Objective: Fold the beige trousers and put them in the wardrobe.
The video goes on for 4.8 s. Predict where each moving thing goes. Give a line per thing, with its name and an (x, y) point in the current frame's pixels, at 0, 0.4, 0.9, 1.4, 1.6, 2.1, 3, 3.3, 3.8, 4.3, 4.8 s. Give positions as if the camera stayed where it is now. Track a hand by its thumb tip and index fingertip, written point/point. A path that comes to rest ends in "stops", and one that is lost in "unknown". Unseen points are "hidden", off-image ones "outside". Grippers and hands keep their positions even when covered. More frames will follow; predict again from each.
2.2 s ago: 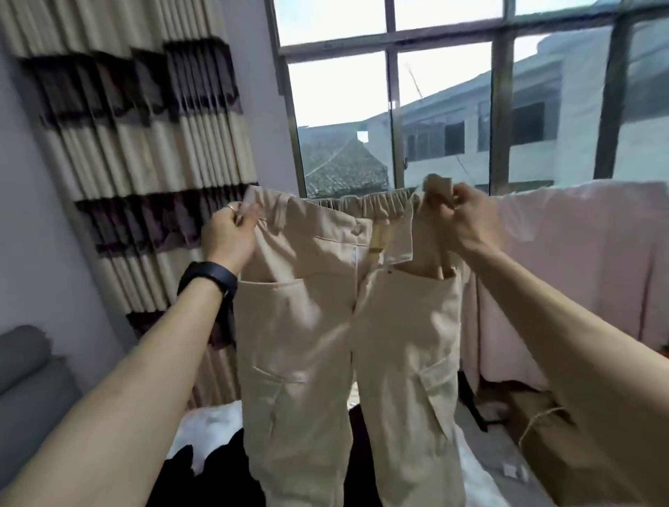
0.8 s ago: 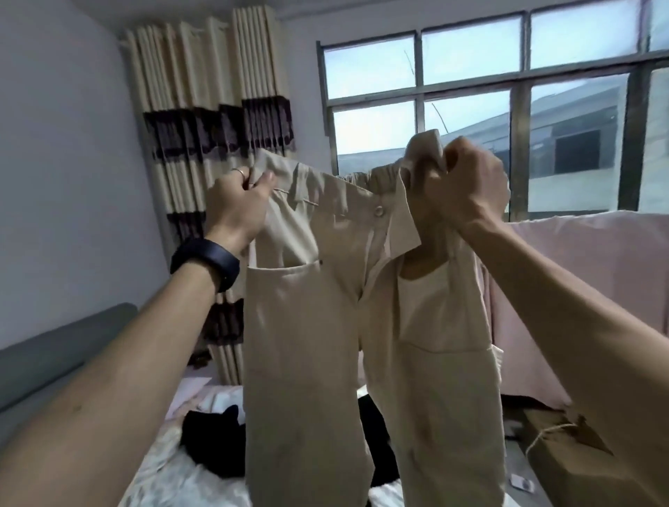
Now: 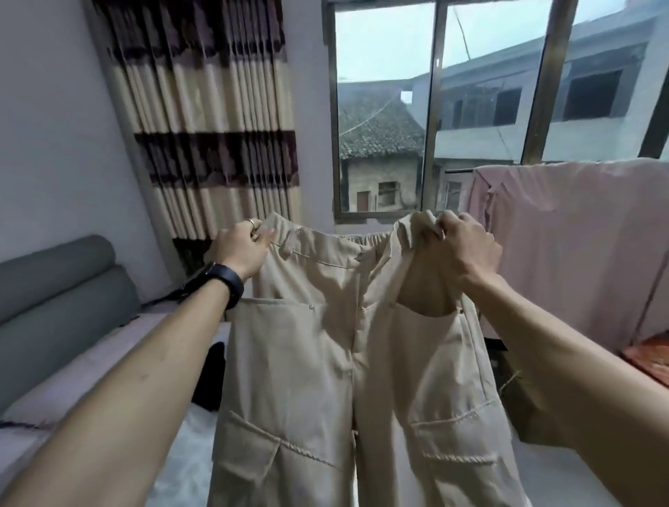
beige cargo trousers: (358, 397) (345, 397) (348, 420) (358, 473) (358, 493) outside outside outside outside outside outside
left hand: (273, 219)/(269, 235) (304, 314)/(299, 321) (327, 368)/(318, 352) outside outside outside outside outside outside outside outside
right hand: (431, 222)/(440, 229) (394, 319)/(397, 323) (375, 377)/(383, 352) outside outside outside outside outside outside outside outside

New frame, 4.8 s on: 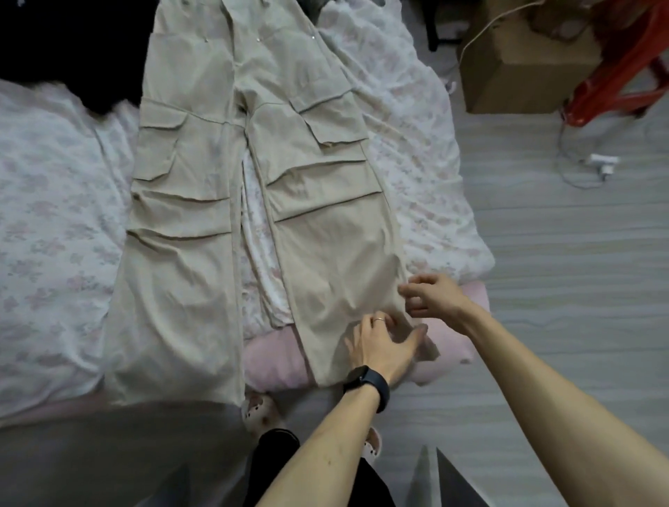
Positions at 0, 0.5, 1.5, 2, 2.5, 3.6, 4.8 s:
beige cargo trousers: (261, 183) (253, 189) (174, 195) (157, 177) (188, 127) (189, 106) (199, 133)
left hand: (425, 325)/(395, 330) (322, 332)/(317, 335) (91, 398)/(99, 385) (130, 220)/(130, 208) (164, 151)/(166, 160) (164, 25)/(159, 38) (191, 60)/(188, 45)
right hand: (399, 294)/(413, 293) (346, 226)/(356, 230) (136, 301)/(142, 286) (172, 186)/(201, 181) (198, 59)/(223, 53) (188, 10)/(212, 9) (247, 89)/(246, 95)

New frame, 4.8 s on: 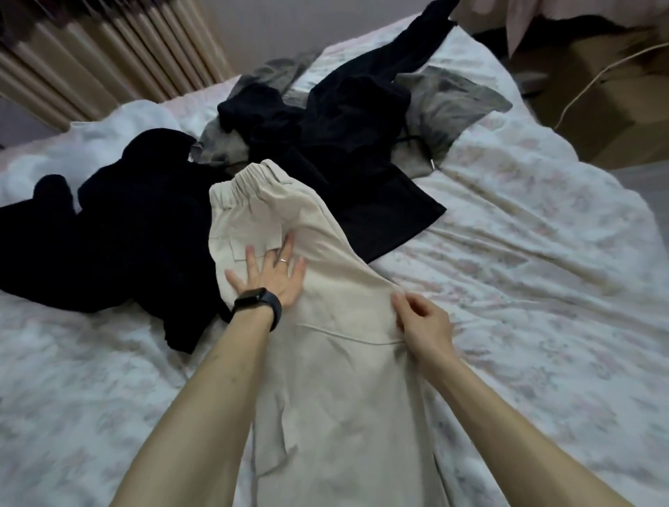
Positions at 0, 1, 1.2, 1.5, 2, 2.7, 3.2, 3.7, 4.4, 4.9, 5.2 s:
beige cargo trousers: (334, 371) (340, 450) (342, 474) outside outside hidden hidden outside (336, 388) (337, 408) (332, 409)
left hand: (300, 257)/(289, 233) outside outside outside outside unknown
right hand: (394, 294)/(390, 299) outside outside outside unknown

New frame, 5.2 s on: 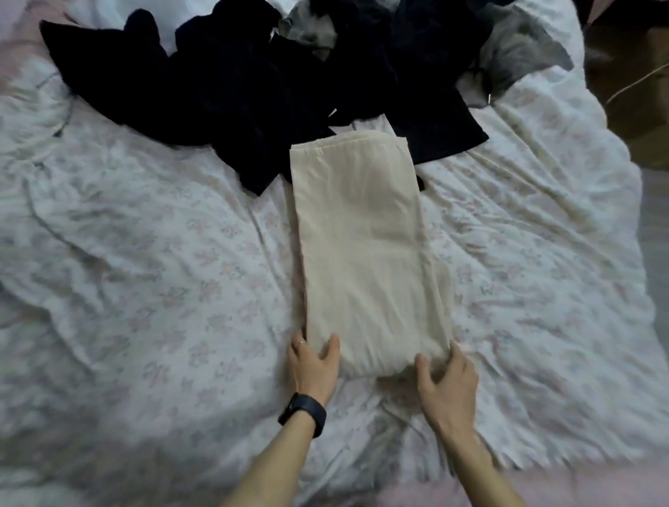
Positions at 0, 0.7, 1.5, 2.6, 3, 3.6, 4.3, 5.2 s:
beige cargo trousers: (366, 256) (371, 298) outside (368, 386) (370, 381) (375, 376) (388, 337) (399, 322)
left hand: (335, 335)/(308, 331) (319, 383)/(312, 411) outside (320, 333)/(306, 305) (362, 361)/(356, 324) (370, 334)/(356, 305) (361, 318)/(330, 298) (354, 321)/(338, 307)
right hand: (420, 363)/(451, 351) (437, 392)/(447, 404) outside (408, 315)/(425, 301) (379, 356)/(384, 322) (396, 403)/(411, 392) (452, 328)/(471, 330) (451, 321)/(458, 306)

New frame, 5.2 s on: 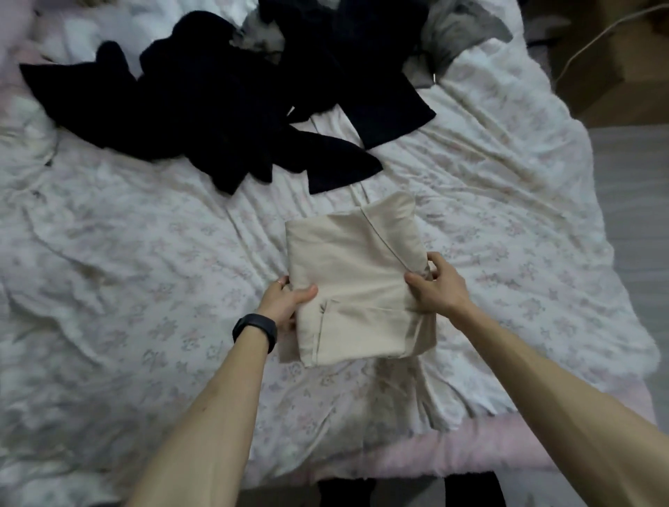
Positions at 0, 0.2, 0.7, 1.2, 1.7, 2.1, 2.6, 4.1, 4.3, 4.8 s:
beige cargo trousers: (361, 284) (354, 281) outside hidden hidden hidden hidden hidden hidden hidden
left hand: (318, 288)/(306, 279) (309, 300)/(286, 290) outside unknown
right hand: (407, 276)/(414, 263) (411, 260)/(417, 240) (255, 397)/(195, 321) unknown

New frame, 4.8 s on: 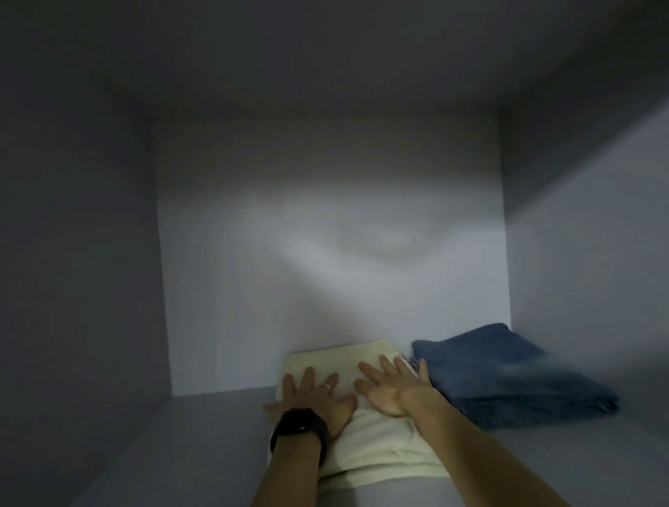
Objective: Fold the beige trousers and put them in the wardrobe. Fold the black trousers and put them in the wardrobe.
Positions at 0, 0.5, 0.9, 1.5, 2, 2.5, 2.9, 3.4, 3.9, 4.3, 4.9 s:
beige cargo trousers: (355, 408) (359, 394) (340, 415) hidden hidden hidden hidden hidden hidden hidden hidden
left hand: (356, 393)/(336, 369) (345, 377)/(332, 365) (491, 457)/(471, 417) unknown
right hand: (356, 379)/(362, 360) (380, 374)/(381, 385) outside/(588, 497) unknown

